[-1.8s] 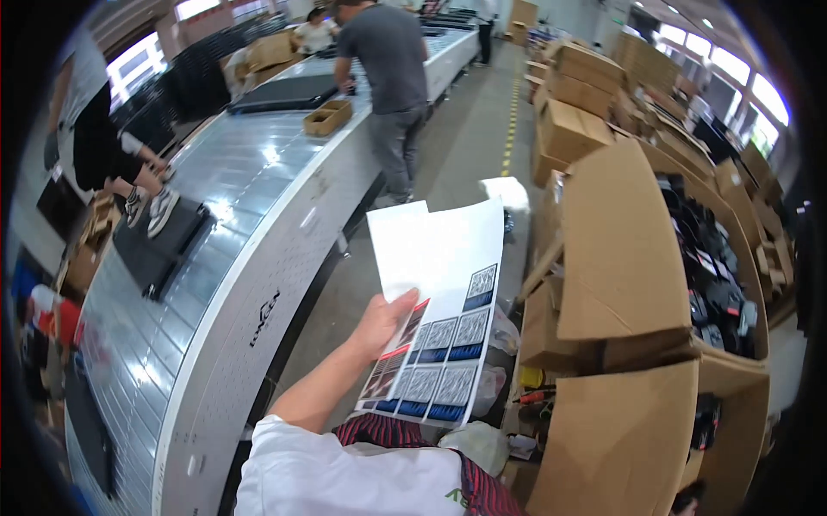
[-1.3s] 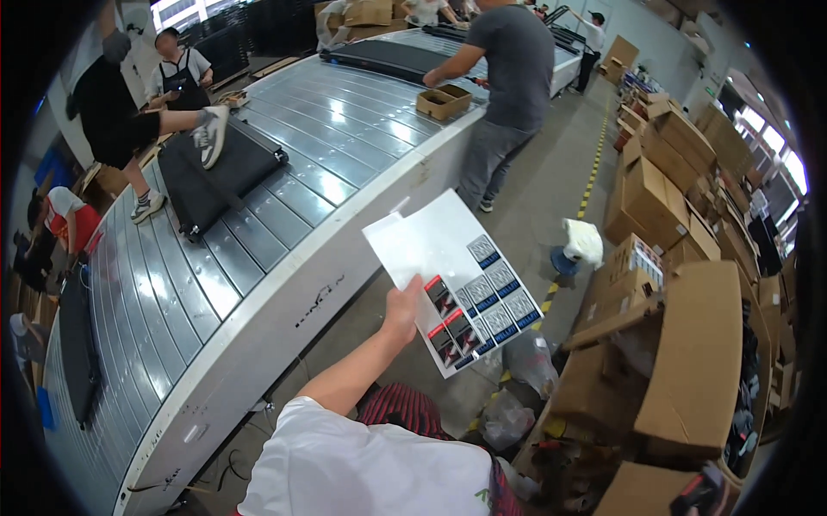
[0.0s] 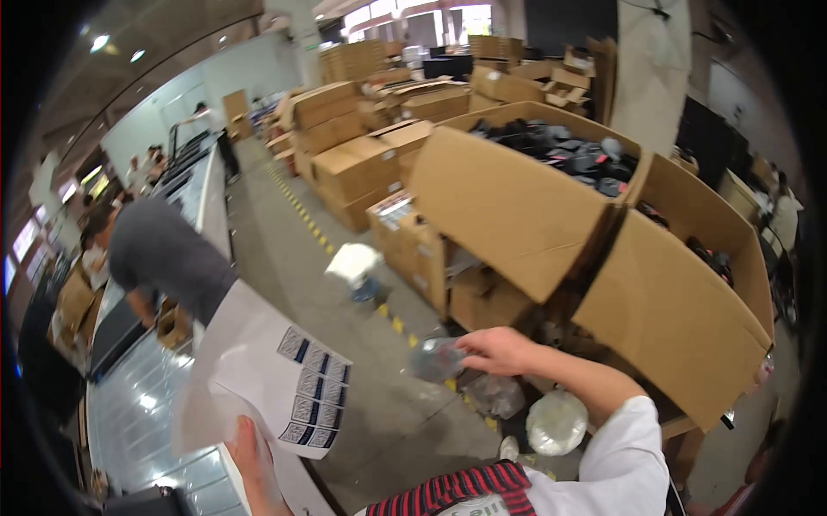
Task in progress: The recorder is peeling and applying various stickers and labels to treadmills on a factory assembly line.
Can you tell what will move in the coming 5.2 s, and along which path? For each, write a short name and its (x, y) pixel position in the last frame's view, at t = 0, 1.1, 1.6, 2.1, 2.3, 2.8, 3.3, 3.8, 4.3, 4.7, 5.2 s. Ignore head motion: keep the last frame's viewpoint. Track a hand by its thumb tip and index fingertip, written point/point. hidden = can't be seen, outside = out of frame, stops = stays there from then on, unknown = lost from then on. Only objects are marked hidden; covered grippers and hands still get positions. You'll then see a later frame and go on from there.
white sticker sheets: (265, 377) (558, 157) (591, 136) (523, 126) (447, 243) (338, 332) (407, 395) outside outside outside hidden
black plastic end caps: (437, 360) hidden hidden hidden hidden (213, 493) stops
black plastic end caps: (694, 277) (694, 277) (680, 306) (696, 242) (689, 168) (581, 153) (548, 114) (422, 457) outside hidden hidden
red and black warning sticker: hidden (554, 159) (582, 142) hidden hidden hidden (417, 421) outside outside hidden hidden
blue and white QR code sticker: (293, 344) hidden hidden hidden hidden hidden (404, 347) outside outside hidden hidden
left hand: (236, 419)/(241, 407) (543, 140)/(544, 147) (572, 130)/(575, 131) (494, 132)/(509, 121) (424, 226)/(441, 216) (326, 349)/(337, 332) (381, 431)/(385, 410) outside outside outside outside
right hand: (464, 367)/(462, 352) (705, 282)/(705, 284) (686, 316)/(688, 307) (702, 260)/(704, 263) (691, 180)/(682, 186) (585, 160)/(584, 167) (573, 122)/(562, 106) (404, 447)/(392, 441) outside unknown

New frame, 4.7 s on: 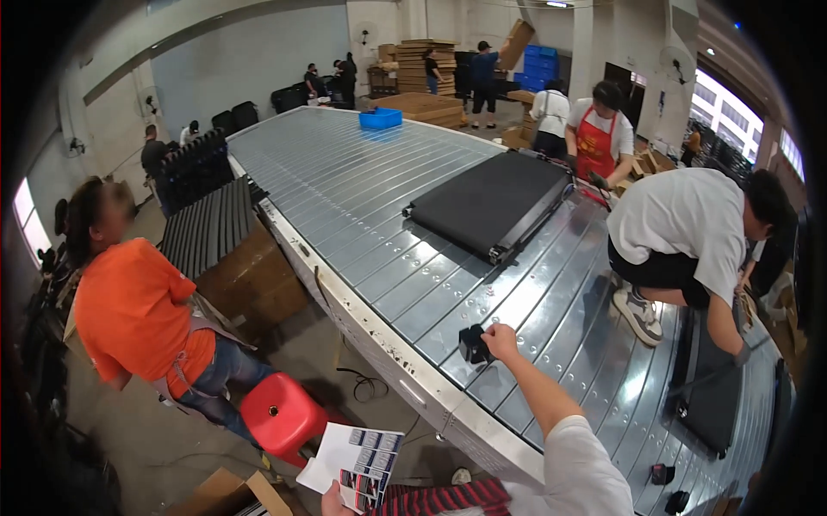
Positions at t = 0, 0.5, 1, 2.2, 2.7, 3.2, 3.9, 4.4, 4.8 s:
white sticker sheets: (353, 464) (355, 427) (431, 469) hidden hidden hidden hidden hidden hidden
black plastic end caps: (476, 344) (491, 322) (491, 322) hidden hidden hidden hidden hidden hidden
left hand: (332, 480)/(343, 470) (343, 448)/(353, 453) (420, 483)/(417, 498) unknown
right hand: (483, 336)/(487, 336) (466, 481)/(468, 480) outside unknown

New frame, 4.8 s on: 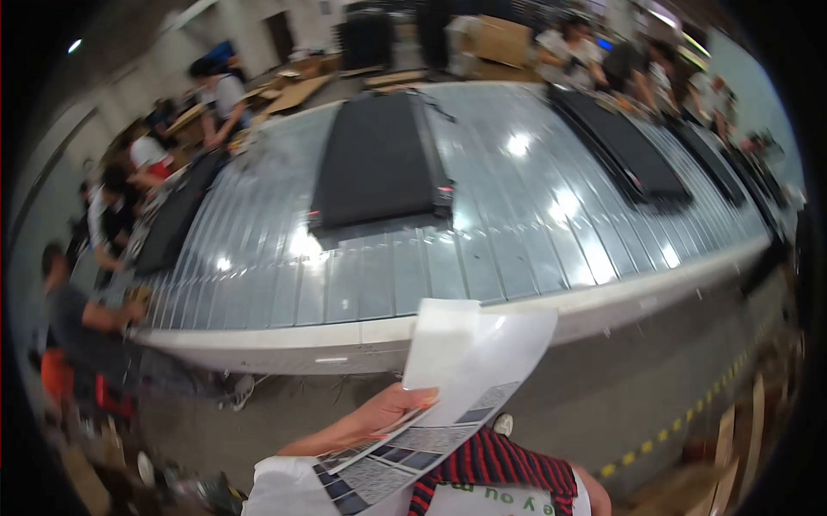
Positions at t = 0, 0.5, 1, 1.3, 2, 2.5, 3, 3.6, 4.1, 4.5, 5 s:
white sticker sheets: (446, 387) (492, 370) (441, 372) (386, 385) (361, 409) (387, 381) (384, 374) (349, 322) (335, 215) (292, 201) (295, 218)
red and black warning sticker: hidden hidden hidden hidden hidden hidden hidden hidden (331, 237) (299, 223) (305, 239)
blue and white QR code sticker: hidden hidden hidden hidden hidden hidden hidden hidden (371, 197) (314, 179) (327, 195)
left hand: (432, 391)/(449, 393) (477, 383)/(489, 380) (430, 390)/(448, 387) (389, 416)/(403, 414) (531, 371)/(528, 375) (393, 412)/(399, 408) (384, 395)/(396, 394) (326, 333)/(332, 329) (307, 224)/(310, 224) (271, 215)/(269, 216) (277, 228)/(274, 227)
right hand: (550, 483)/(542, 467) (591, 409)/(585, 395) (564, 386)/(560, 379) (546, 382)/(543, 378) (510, 396)/(507, 393) (532, 392)/(527, 389) (453, 397)/(450, 400) (375, 335)/(378, 336) (374, 300)/(372, 306) (372, 316)/(366, 319) (379, 279)/(381, 284)

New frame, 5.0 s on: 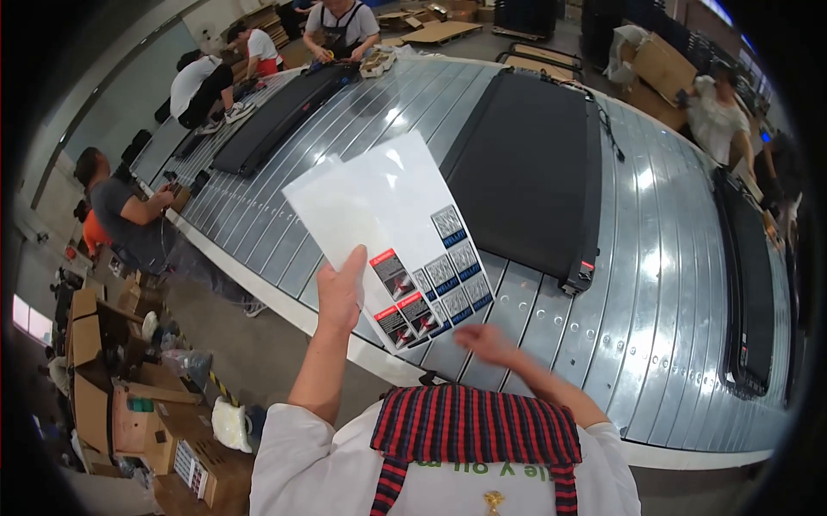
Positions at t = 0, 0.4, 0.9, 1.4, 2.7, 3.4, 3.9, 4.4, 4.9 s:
white sticker sheets: (390, 239) (479, 252) (492, 241) (445, 233) (575, 300) (557, 299) (536, 354) (538, 303) (550, 291)
red and black warning sticker: (393, 275) (472, 300) (478, 293) hidden (548, 328) (540, 336) (619, 290) (594, 262) (588, 261)
blue and white QR code sticker: (448, 226) (532, 273) hidden hidden hidden hidden hidden hidden hidden
left hand: (358, 248)/(357, 235) (453, 263)/(458, 258) (473, 261)/(482, 266) (439, 268)/(450, 279) (566, 304)/(555, 306) (552, 307)/(547, 308) (515, 332)/(514, 333) (536, 293)/(540, 294) (559, 276)/(561, 276)
right hand: (461, 337)/(461, 338) (497, 298)/(501, 288) (469, 300)/(478, 295) (449, 288)/(453, 289) (562, 343)/(556, 339) (554, 344)/(556, 339) (625, 296)/(626, 301) (600, 262)/(600, 266) (593, 258)/(595, 262)

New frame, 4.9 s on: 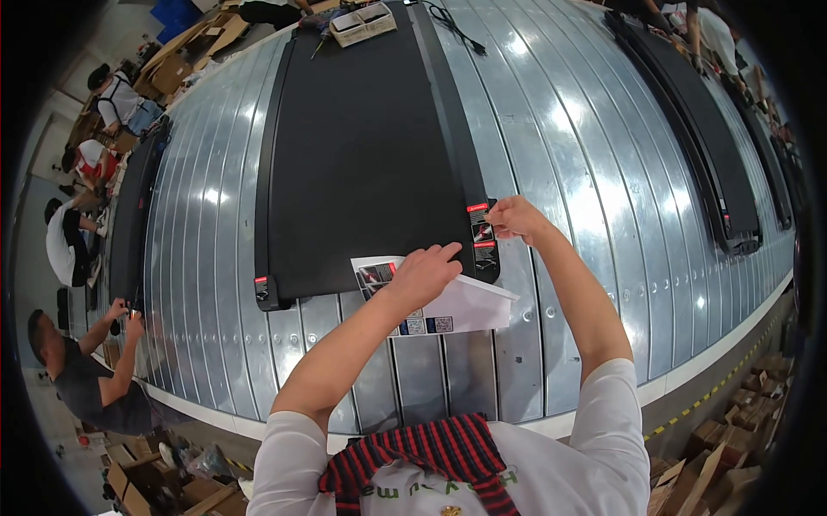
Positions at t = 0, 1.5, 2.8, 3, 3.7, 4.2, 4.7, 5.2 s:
white sticker sheets: (442, 303) (451, 304) (451, 306) (451, 306) (368, 259) (220, 371) (159, 398) (163, 389)
blue and white QR code sticker: hidden hidden hidden hidden (413, 296) (255, 376) (218, 390) (189, 400)
left hand: (445, 276)/(448, 274) (456, 268)/(460, 263) (456, 267)/(460, 265) (455, 267)/(460, 265) (337, 264)/(349, 256) (207, 399)/(213, 359) (158, 417)/(159, 382) (176, 413)/(176, 389)
right hand: (486, 216)/(491, 220) (490, 216)/(494, 221) (494, 219)/(496, 222) (489, 222)/(498, 220) (501, 212)/(510, 209) (246, 365)/(250, 354) (178, 406)/(170, 389) (171, 410)/(168, 393)

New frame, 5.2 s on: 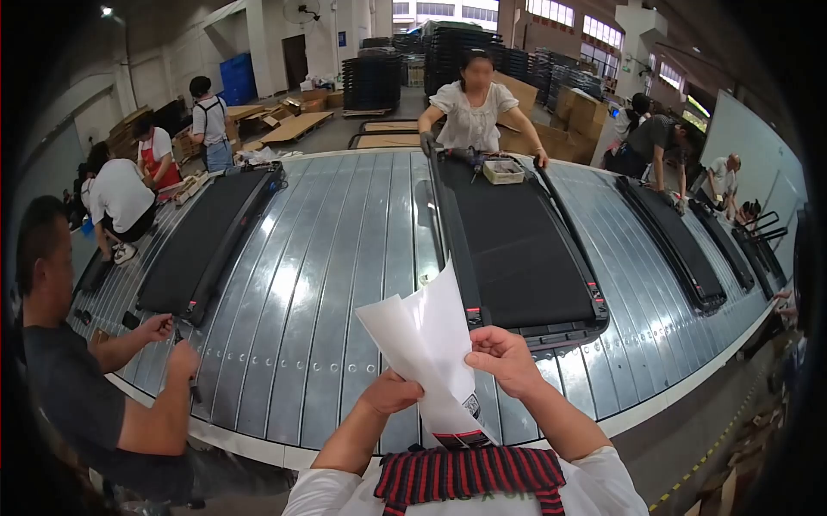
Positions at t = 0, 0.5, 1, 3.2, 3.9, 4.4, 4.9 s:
white sticker sheets: (426, 351) (411, 360) (405, 328) (455, 348) stops
blue and white QR code sticker: (501, 343) (459, 358) (514, 312) (471, 303) stops
left hand: (418, 391)/(434, 358) (404, 400)/(416, 364) (407, 333)/(402, 324) (448, 337)/(452, 335) (447, 333)/(449, 332) (451, 326)/(454, 324) (454, 325)/(455, 325)
right hand: (468, 359)/(464, 342) (461, 357)/(452, 352) (528, 312)/(523, 315) (477, 299)/(478, 303) stops

